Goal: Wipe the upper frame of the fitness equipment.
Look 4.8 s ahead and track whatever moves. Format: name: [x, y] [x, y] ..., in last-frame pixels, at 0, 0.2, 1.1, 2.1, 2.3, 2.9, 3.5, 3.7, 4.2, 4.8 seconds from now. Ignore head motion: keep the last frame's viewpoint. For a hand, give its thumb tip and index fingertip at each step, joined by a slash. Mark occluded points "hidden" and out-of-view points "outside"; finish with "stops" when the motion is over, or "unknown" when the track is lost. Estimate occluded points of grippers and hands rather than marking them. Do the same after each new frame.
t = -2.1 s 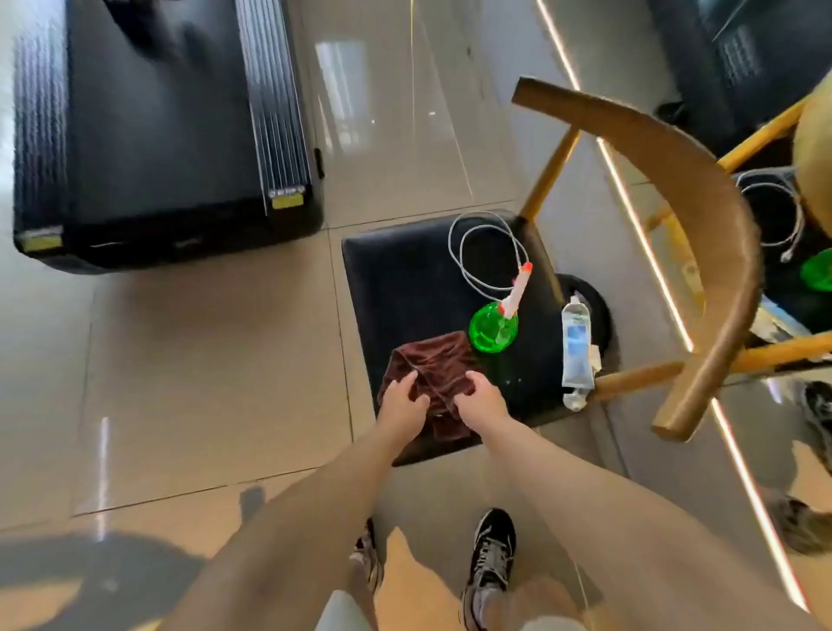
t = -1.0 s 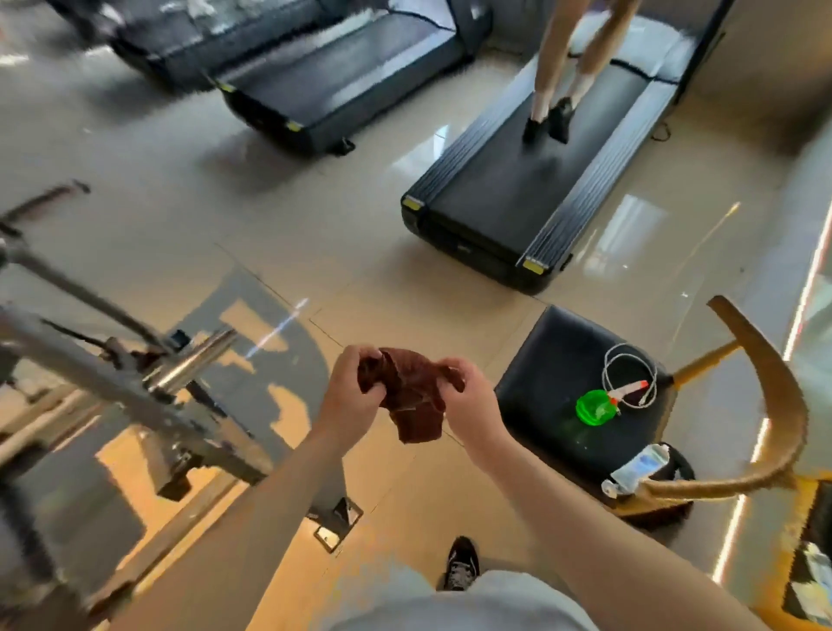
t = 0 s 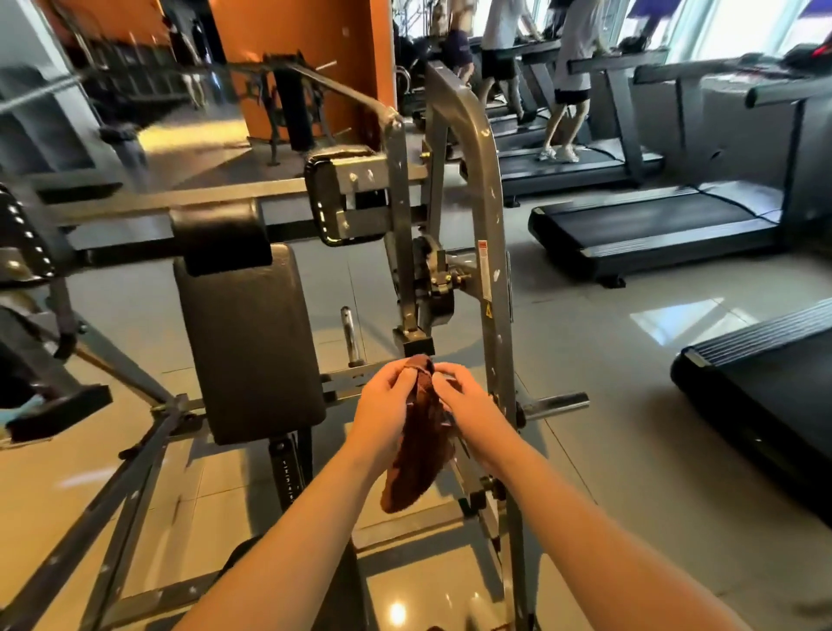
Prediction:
reddish-brown rag: [421, 436] [395, 371] [358, 241] [359, 208] [356, 205] [371, 215] [338, 202] [352, 210] [376, 209] [404, 207]
left hand: [412, 368]/[429, 361] [397, 308]/[407, 297] [345, 197]/[348, 173] [348, 184]/[350, 162] [348, 190]/[346, 163] [349, 201]/[348, 177] [329, 195]/[327, 176] [333, 199]/[334, 180] [360, 197]/[359, 177] [387, 195]/[388, 180]
right hand: [431, 372]/[425, 369] [413, 316]/[406, 313] [381, 201]/[381, 184] [373, 179]/[371, 167] [363, 172]/[360, 164] [382, 190]/[376, 182] [338, 173]/[330, 171] [360, 175]/[349, 170] [387, 182]/[382, 172] [403, 171]/[399, 167]

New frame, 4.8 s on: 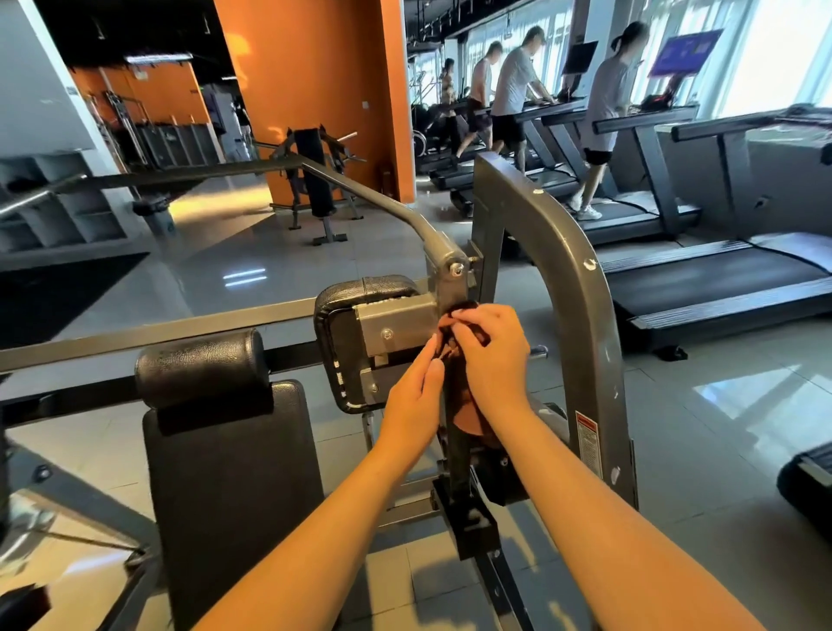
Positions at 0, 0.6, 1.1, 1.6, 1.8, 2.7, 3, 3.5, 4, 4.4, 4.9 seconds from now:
reddish-brown rag: [465, 380] [462, 411] [467, 399] [477, 417] [473, 410] [464, 443] [433, 439] [427, 437] [432, 433] [444, 434] [449, 428]
left hand: [438, 361]/[437, 332] [430, 359]/[429, 333] [440, 365]/[441, 336] [442, 383]/[443, 361] [439, 384]/[437, 360] [450, 430]/[439, 396] [408, 406]/[403, 381] [417, 412]/[421, 382] [420, 418]/[427, 389] [432, 402]/[435, 377] [436, 395]/[439, 376]
right hand: [462, 324]/[456, 317] [461, 363]/[453, 354] [461, 345]/[452, 335] [473, 377]/[460, 369] [463, 356]/[451, 349] [462, 408]/[444, 397] [463, 391]/[462, 375] [448, 392]/[460, 366] [454, 388]/[454, 376] [457, 390]/[454, 381] [462, 394]/[467, 373]

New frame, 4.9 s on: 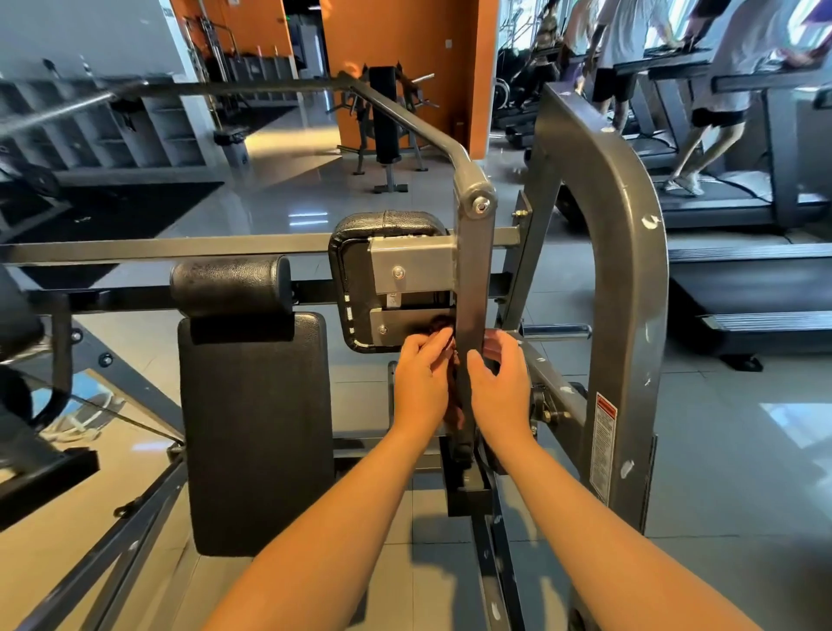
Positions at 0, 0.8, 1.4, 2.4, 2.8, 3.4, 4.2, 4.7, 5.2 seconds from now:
reddish-brown rag: [454, 384] [538, 497] [636, 612] [662, 356] [683, 412] [669, 404] [686, 353] [673, 275] [687, 280]
left hand: [446, 347]/[453, 328] [534, 446]/[541, 432] [621, 527]/[641, 508] [664, 410]/[654, 379] [664, 400]/[652, 366] [660, 400]/[620, 362] [670, 312]/[653, 276] [683, 258]/[649, 243] [671, 267]/[624, 251]
right hand: [474, 351]/[484, 331] [555, 449]/[545, 421] [639, 555]/[626, 500] [673, 335]/[653, 304] [669, 344]/[646, 320] [652, 355]/[634, 330] [676, 286]/[652, 261] [674, 185]/[641, 174] [675, 188]/[645, 180]

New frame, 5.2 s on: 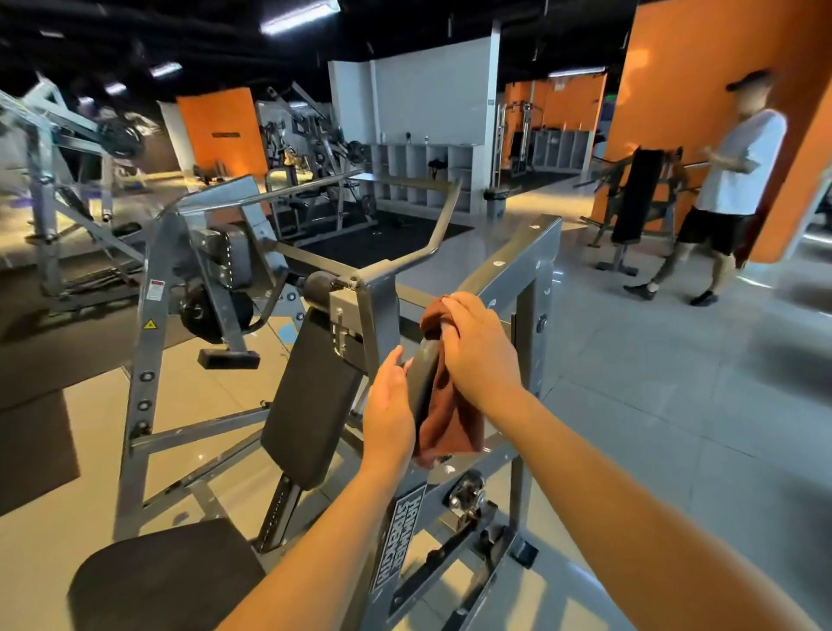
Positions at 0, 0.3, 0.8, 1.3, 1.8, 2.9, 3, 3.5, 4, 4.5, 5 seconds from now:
reddish-brown rag: [446, 390] [443, 451] [425, 458] [400, 424] [410, 380] [484, 333] [495, 328] [553, 296] [510, 301] [534, 268] [522, 272]
left hand: [397, 363]/[400, 344] [397, 374]/[403, 351] [390, 392]/[397, 368] [384, 381]/[393, 357] [389, 349]/[410, 336] [446, 292]/[453, 284] [461, 283]/[459, 277] [490, 280]/[480, 273] [496, 269]/[485, 265] [546, 243]/[523, 239] [541, 247]/[513, 241]
right hand: [451, 316]/[439, 303] [414, 387]/[400, 362] [404, 391]/[390, 370] [408, 388]/[402, 345] [405, 350]/[396, 341] [479, 283]/[464, 270] [491, 268]/[476, 258] [494, 271]/[481, 265] [513, 254]/[495, 247] [546, 223]/[530, 215] [522, 237]/[515, 226]

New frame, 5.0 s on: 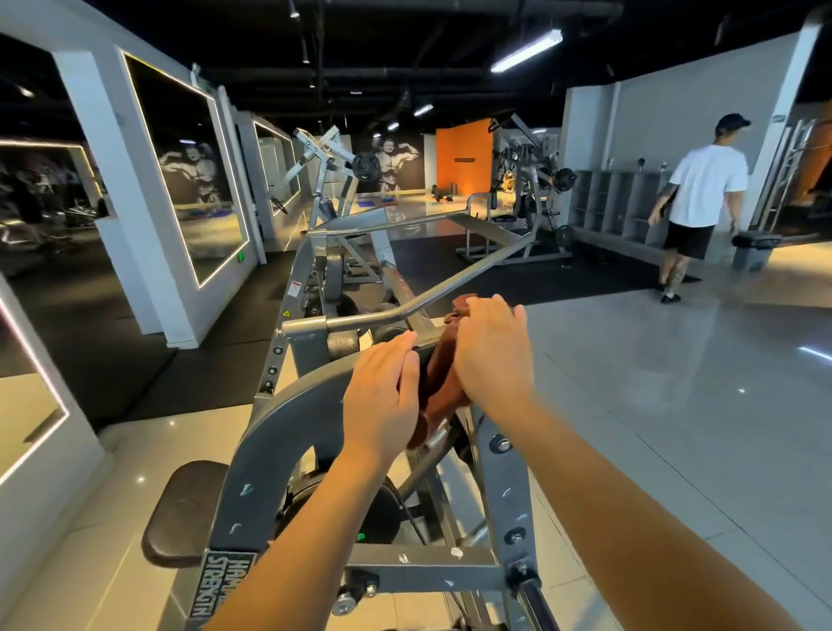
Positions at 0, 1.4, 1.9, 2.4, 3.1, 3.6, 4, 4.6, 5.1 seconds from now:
reddish-brown rag: [443, 371] [502, 378] [462, 398] [420, 421] [293, 449] [261, 488] [237, 525] [276, 619] [400, 596]
left hand: [408, 351]/[411, 333] [409, 351]/[413, 334] [393, 356]/[398, 333] [349, 379]/[356, 355] [254, 430]/[273, 408] [224, 455]/[249, 429] [195, 487]/[215, 466] [273, 559]/[286, 529] [376, 551]/[390, 526]
right hand: [448, 329]/[460, 312] [401, 364]/[409, 344] [382, 361]/[384, 340] [366, 361]/[369, 344] [287, 409]/[277, 383] [245, 431]/[236, 411] [213, 470]/[204, 460] [302, 571]/[302, 542] [453, 552]/[445, 531]

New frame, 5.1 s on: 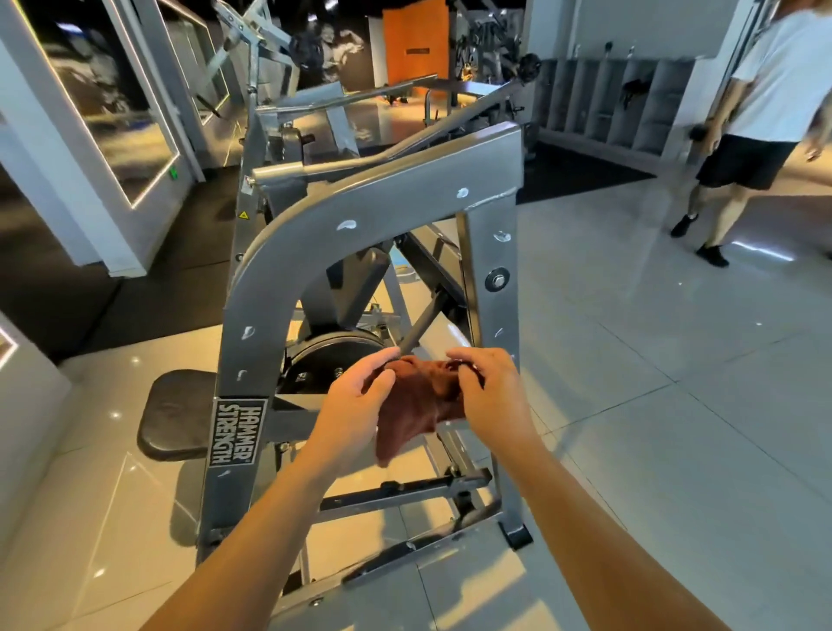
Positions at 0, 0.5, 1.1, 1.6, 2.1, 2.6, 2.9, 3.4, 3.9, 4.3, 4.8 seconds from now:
reddish-brown rag: [416, 401] [449, 395] [474, 325] [451, 207] [421, 237] [396, 244] [422, 210] [353, 231] [329, 237] [350, 223] [354, 209]
left hand: [390, 365]/[400, 346] [425, 347]/[428, 331] [459, 273]/[458, 267] [421, 250]/[409, 215] [418, 248]/[406, 218] [390, 263]/[378, 236] [352, 276]/[344, 251] [289, 280]/[294, 241] [275, 274]/[285, 236] stops
right hand: [462, 360]/[452, 348] [457, 346]/[450, 343] [478, 279]/[476, 254] [454, 201]/[456, 180] [430, 222]/[423, 207] [404, 236]/[398, 215] [424, 206]/[430, 188] [354, 224]/[363, 208] [327, 227]/[335, 214] [352, 207]/[364, 195] [352, 199]/[365, 187]

